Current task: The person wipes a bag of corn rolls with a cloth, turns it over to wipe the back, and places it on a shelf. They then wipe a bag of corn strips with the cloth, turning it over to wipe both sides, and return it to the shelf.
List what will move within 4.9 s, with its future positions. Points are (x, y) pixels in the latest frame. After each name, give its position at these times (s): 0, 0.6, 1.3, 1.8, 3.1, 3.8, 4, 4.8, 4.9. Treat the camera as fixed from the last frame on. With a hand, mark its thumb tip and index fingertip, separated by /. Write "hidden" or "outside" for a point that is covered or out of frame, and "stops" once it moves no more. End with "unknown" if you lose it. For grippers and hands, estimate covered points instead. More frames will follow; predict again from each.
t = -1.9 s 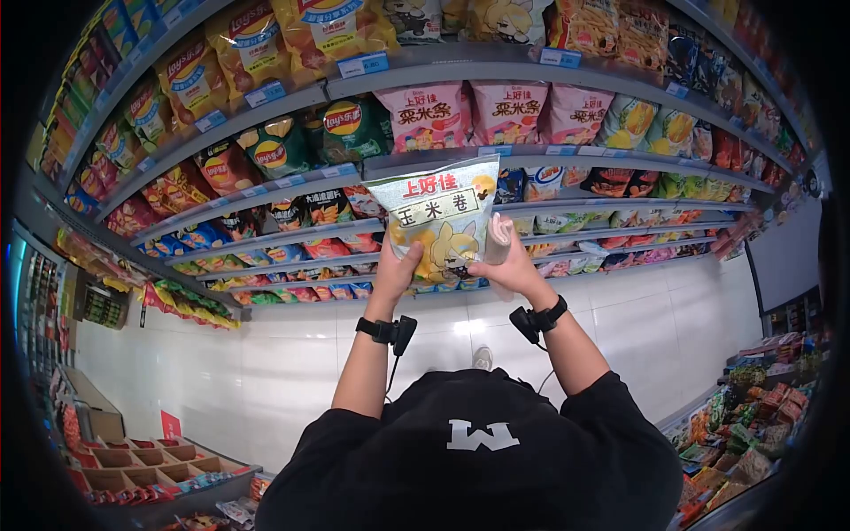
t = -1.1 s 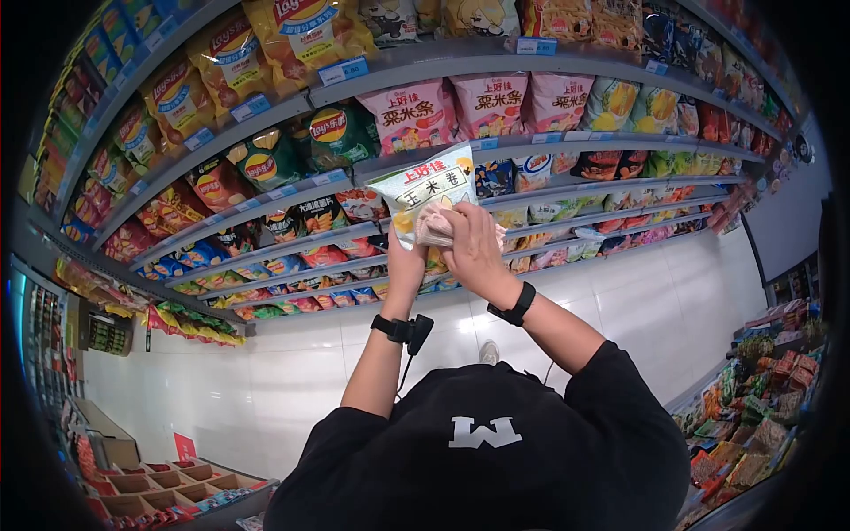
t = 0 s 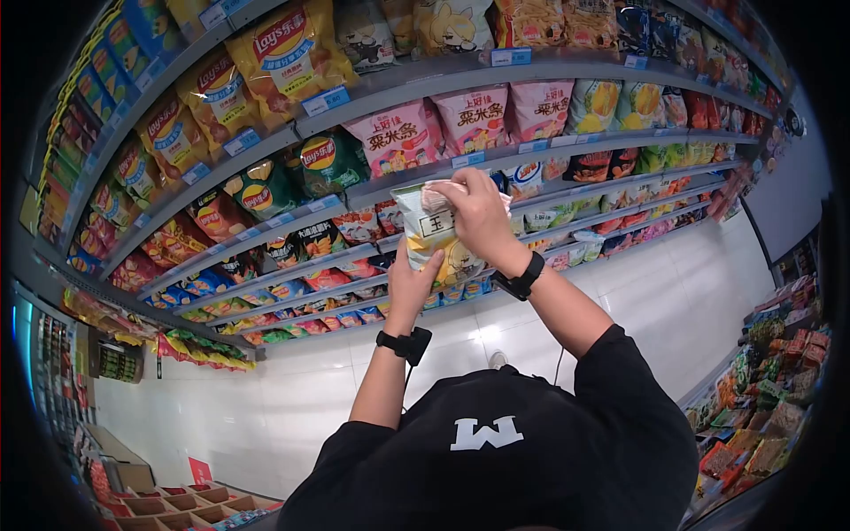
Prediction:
pale green corn rolls bag: (441, 232) (436, 226) (446, 201) (461, 182) (427, 187) (425, 193) (428, 193) (417, 197) (412, 197)
pale pink cloth: (442, 198) (476, 180) (437, 223) (441, 203) (474, 215) (473, 234) (491, 193) (472, 189) (454, 215)
left hand: (441, 253)/(418, 233) (427, 247)/(408, 229) (443, 229)/(422, 206) (456, 216)/(434, 198) (427, 203)/(408, 198) (410, 209)/(401, 202) (417, 214)/(404, 208) (414, 215)/(408, 207) (406, 216)/(404, 205)
right hand: (456, 207)/(434, 191) (486, 186)/(470, 168) (460, 219)/(442, 205) (458, 205)/(441, 189) (495, 217)/(473, 210) (493, 230)/(476, 222) (504, 207)/(493, 184) (480, 211)/(467, 186) (474, 219)/(458, 198)

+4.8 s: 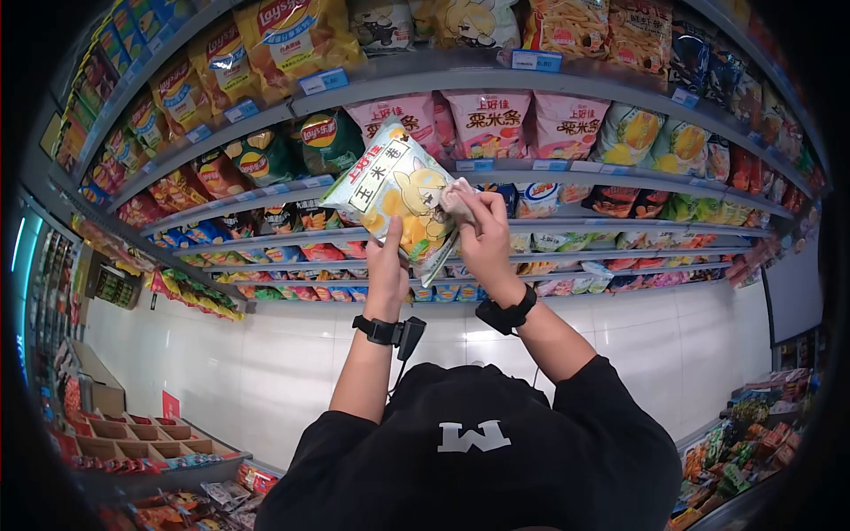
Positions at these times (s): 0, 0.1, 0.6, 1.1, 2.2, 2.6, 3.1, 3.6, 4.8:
pale green corn rolls bag: (401, 198) (394, 197) (371, 187) (366, 188) (359, 186) (409, 178) (397, 201) (367, 192) (378, 200)
pale pink cloth: (458, 202) (430, 227) (399, 246) (377, 254) (379, 204) (393, 201) (410, 198) (427, 195) (448, 208)
left hand: (391, 217)/(391, 206) (381, 217)/(386, 203) (365, 210)/(359, 201) (351, 207)/(375, 201) (348, 215)/(362, 200) (366, 222)/(372, 191) (369, 223)/(381, 207) (372, 217)/(364, 202) (374, 220)/(371, 208)
right hand: (462, 227)/(452, 199) (452, 235)/(436, 210) (419, 251)/(390, 235) (389, 261)/(368, 260) (381, 224)/(370, 192) (418, 201)/(440, 169) (434, 203)/(439, 191) (425, 223)/(420, 184) (456, 230)/(442, 194)

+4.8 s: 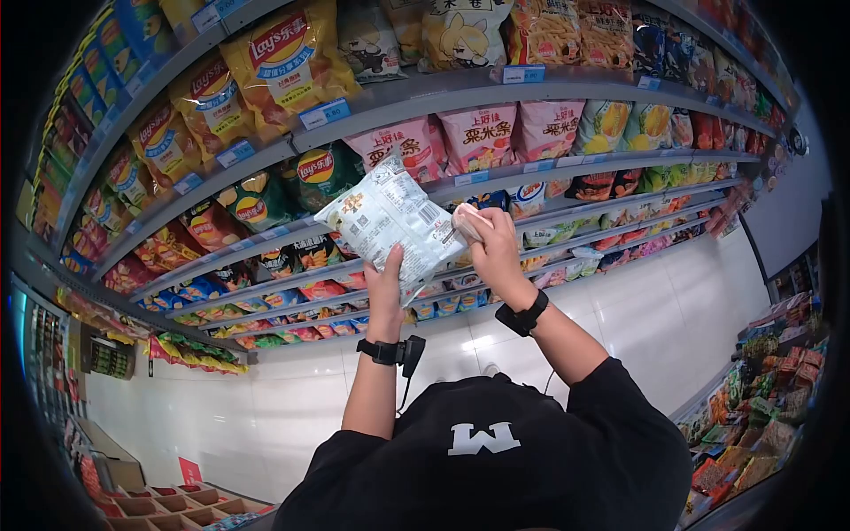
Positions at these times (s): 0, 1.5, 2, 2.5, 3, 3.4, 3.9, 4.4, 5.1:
pale green corn rolls bag: (394, 226) (416, 222) (412, 213) (415, 212) (424, 230) (431, 235) (443, 241) (452, 243) (445, 226)
pale pink cloth: (467, 222) (474, 209) (473, 197) (459, 194) (459, 197) (469, 197) (448, 213) (451, 201) (427, 252)
left hand: (397, 246)/(385, 235) (420, 255)/(401, 236) (416, 248)/(397, 227) (418, 249)/(398, 226) (428, 265)/(404, 240) (434, 275)/(408, 243) (446, 282)/(420, 242) (456, 284)/(437, 252) (450, 267)/(426, 232)
right hand: (477, 241)/(461, 210) (478, 230)/(471, 200) (469, 218)/(467, 187) (470, 203)/(466, 174) (469, 214)/(465, 180) (477, 212)/(469, 184) (457, 235)/(447, 203) (458, 219)/(446, 188) (445, 259)/(416, 244)

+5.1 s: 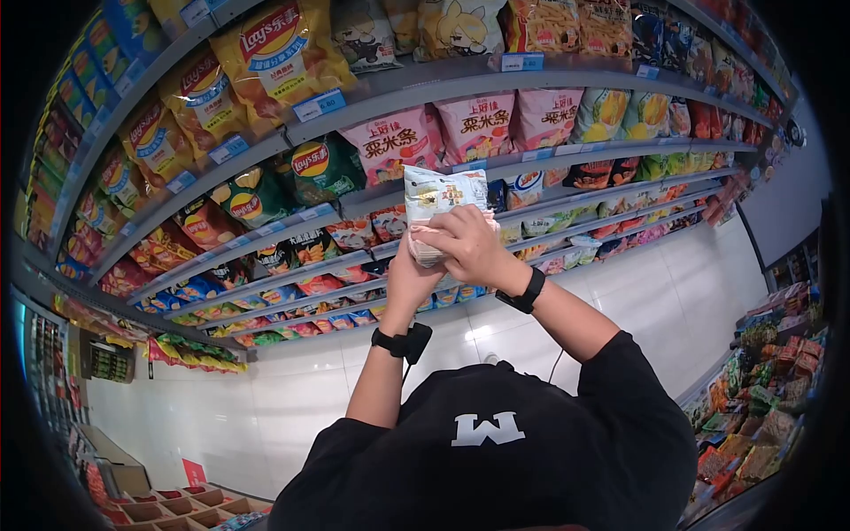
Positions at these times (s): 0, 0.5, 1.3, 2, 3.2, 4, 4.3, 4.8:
pale green corn rolls bag: (445, 216) (439, 216) (405, 211) (385, 216) (387, 208) (464, 189) (453, 160) (423, 33)
pale pink cloth: (428, 244) (440, 208) (439, 226) (421, 264) (446, 217) (531, 199) (531, 170) (505, 53)
left hand: (450, 259)/(425, 223) (450, 251)/(424, 222) (392, 231)/(412, 217) (370, 237)/(400, 221) (372, 235)/(399, 212) (444, 223)/(408, 199) (433, 192)/(414, 182) (388, 52)/(376, 62)
right hand: (445, 251)/(416, 236) (453, 222)/(435, 198) (458, 234)/(431, 220) (440, 266)/(411, 260) (462, 234)/(436, 208) (510, 215)/(499, 185) (512, 187)/(506, 146) (472, 66)/(486, 29)

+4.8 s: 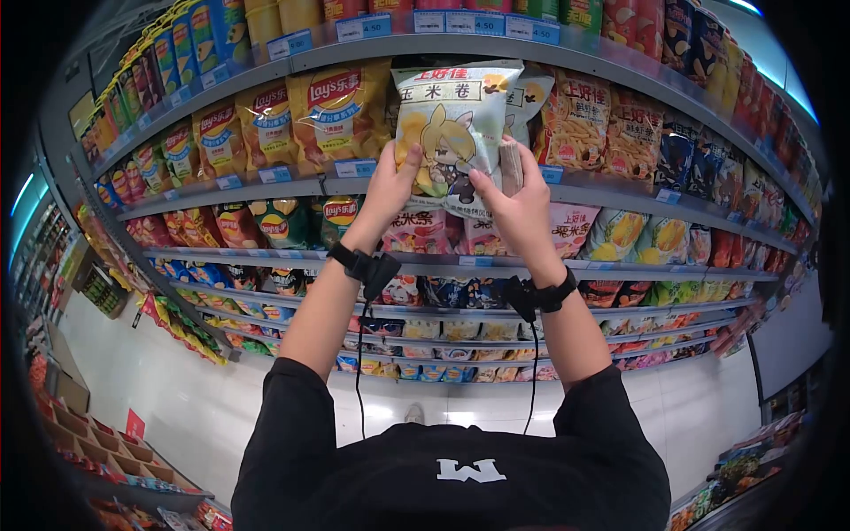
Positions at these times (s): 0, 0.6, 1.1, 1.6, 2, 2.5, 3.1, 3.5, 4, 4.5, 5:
pale green corn rolls bag: (449, 133) (433, 107) (418, 104) (430, 112) (428, 111) (431, 110) (425, 108) stops
pale pink cloth: (510, 166) (469, 114) (454, 107) (459, 124) (462, 126) (464, 125) (454, 120) (453, 91) (459, 94) (529, 166) (545, 238)
left hand: (417, 143)/(411, 146) (405, 102)/(409, 95) (398, 110)/(385, 91) (382, 131)/(385, 99) (376, 160)/(381, 147) (381, 174)/(378, 157) (408, 104)/(390, 84) (413, 101)/(389, 81) (412, 112)/(392, 81) (457, 150)/(464, 110) (472, 148)/(463, 102)
right hand: (475, 174)/(502, 140) (451, 126)/(475, 95) (439, 122)/(459, 92) (446, 138)/(465, 121) (449, 138)/(468, 120) (454, 138)/(471, 121) (441, 127)/(455, 111) (426, 99)/(459, 79) (441, 99)/(475, 78) (510, 165)/(549, 142) (527, 238)/(555, 213)

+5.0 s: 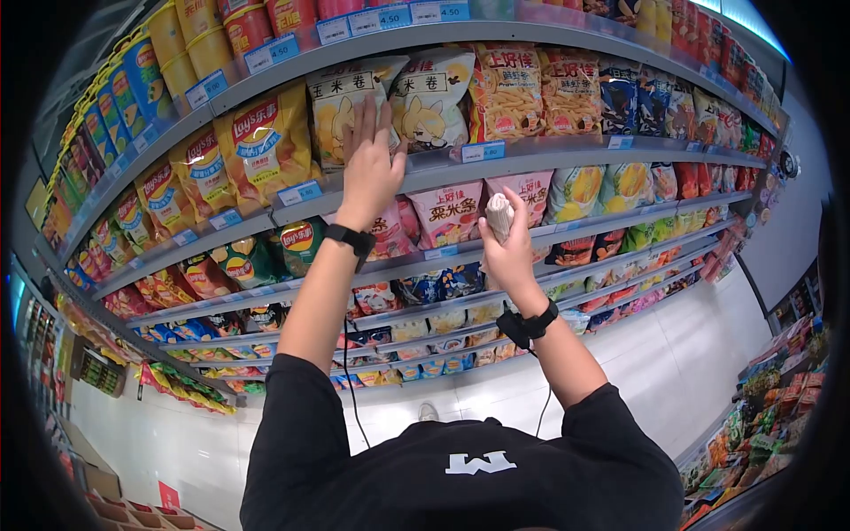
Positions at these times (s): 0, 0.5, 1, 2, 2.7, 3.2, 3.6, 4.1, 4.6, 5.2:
pale pink cloth: (499, 216) (532, 347) (535, 450) (541, 409) (545, 284) (460, 114) (425, 120) (371, 138) (388, 132) (397, 121)
left hand: (405, 145)/(385, 101) (376, 383)/(378, 380) (380, 501)/(378, 494) (388, 480)/(390, 487) (364, 352)/(363, 348) (386, 145)/(388, 133) (380, 126)/(384, 116) (317, 160)/(314, 130) (318, 150)/(326, 121) (332, 158)/(328, 127)
right hand: (481, 221)/(504, 189) (524, 349)/(537, 336) (529, 457)/(543, 451) (536, 419)/(547, 413) (544, 294)/(546, 281) (444, 126)/(466, 113) (434, 143)/(441, 119) (384, 150)/(388, 130) (407, 143)/(405, 124) (414, 133)/(412, 117)

